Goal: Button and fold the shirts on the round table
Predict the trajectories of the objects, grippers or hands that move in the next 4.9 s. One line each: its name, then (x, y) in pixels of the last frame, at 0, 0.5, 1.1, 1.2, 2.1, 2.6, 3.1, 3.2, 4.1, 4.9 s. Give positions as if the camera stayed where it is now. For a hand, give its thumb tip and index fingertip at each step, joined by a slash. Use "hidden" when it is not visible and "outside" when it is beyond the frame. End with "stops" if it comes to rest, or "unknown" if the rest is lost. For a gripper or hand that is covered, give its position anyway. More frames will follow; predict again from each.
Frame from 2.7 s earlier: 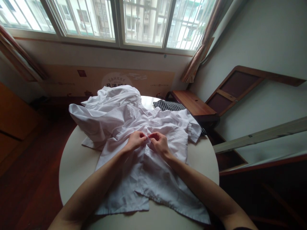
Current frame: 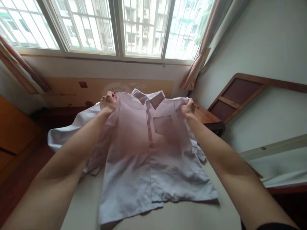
left hand: (119, 100)/(114, 97) (148, 167)/(146, 149) (150, 175)/(153, 161) (150, 176)/(154, 163) (152, 159)/(151, 160) (151, 157)/(150, 159) (150, 157)/(150, 160) (150, 157)/(150, 160) (149, 155)/(149, 158) (145, 154)/(146, 151)
right hand: (182, 103)/(185, 100) (148, 165)/(145, 150) (154, 160)/(155, 158) (152, 156)/(153, 155) (157, 161)/(154, 159) (156, 160)/(153, 157) (156, 159)/(151, 160) (155, 159)/(151, 158) (151, 158)/(151, 162) (157, 163)/(157, 159)

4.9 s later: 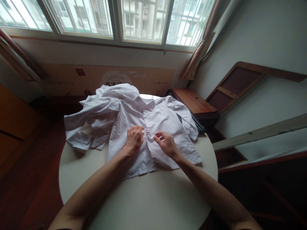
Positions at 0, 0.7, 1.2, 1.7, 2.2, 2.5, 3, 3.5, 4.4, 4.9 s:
white button-up shirt: (149, 134) (149, 135) (149, 136) (150, 138) (148, 143) (148, 143) (150, 134) (150, 135) (149, 143) (149, 143)
left hand: (144, 134)/(144, 132) (146, 165)/(144, 168) (148, 180)/(149, 168) (145, 200)/(158, 179) unknown
right hand: (154, 140)/(154, 137) (159, 166)/(158, 153) (165, 173)/(159, 172) (157, 199)/(151, 166) (160, 179)/(153, 170) (163, 103)/(161, 96) (172, 90)/(172, 92) (152, 113)/(154, 107) (134, 113)/(127, 120) (132, 118)/(134, 110)

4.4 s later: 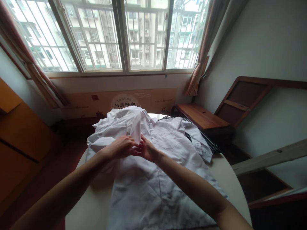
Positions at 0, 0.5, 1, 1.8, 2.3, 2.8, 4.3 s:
white button-up shirt: (157, 167) (157, 167) (157, 165) (159, 161) (160, 160) (158, 159) (152, 158)
left hand: (135, 146)/(134, 148) (127, 152)/(125, 144) (119, 145)/(127, 136) (137, 127)/(138, 129) (129, 115)/(127, 118) (128, 117)/(130, 118) (122, 109)/(123, 105)
right hand: (141, 135)/(134, 142) (139, 139)/(141, 131) (137, 116)/(128, 117) unknown

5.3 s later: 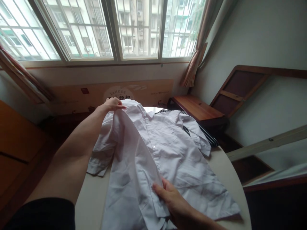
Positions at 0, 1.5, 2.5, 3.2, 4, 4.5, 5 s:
white button-up shirt: (156, 158) (155, 158) (157, 159) (157, 164) (157, 163) (159, 165) (156, 160)
left hand: (127, 107)/(121, 108) (124, 125)/(126, 118) (151, 139)/(151, 133) (173, 146)/(172, 139) (182, 168)/(194, 159) (179, 148)/(174, 151) (168, 186)/(170, 187)
right hand: (153, 182)/(146, 177) (146, 221)/(140, 186) (201, 132)/(200, 127) (187, 137)/(186, 129) (188, 135)/(190, 134) unknown

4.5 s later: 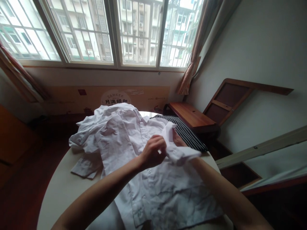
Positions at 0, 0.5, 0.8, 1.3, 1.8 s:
left hand: (169, 150)/(164, 154) (156, 186)/(157, 187) (159, 200)/(159, 198) (151, 199)/(150, 201) (142, 212)/(148, 209)

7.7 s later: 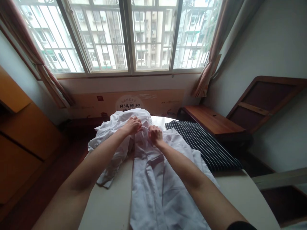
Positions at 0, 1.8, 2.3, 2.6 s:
white button-up shirt: (162, 176) (175, 193) (161, 189) (159, 187)
left hand: (143, 129)/(139, 130) (191, 141)/(189, 138) (169, 138)/(170, 136) (156, 145)/(159, 139)
right hand: (151, 131)/(150, 129) outside/(229, 213) unknown

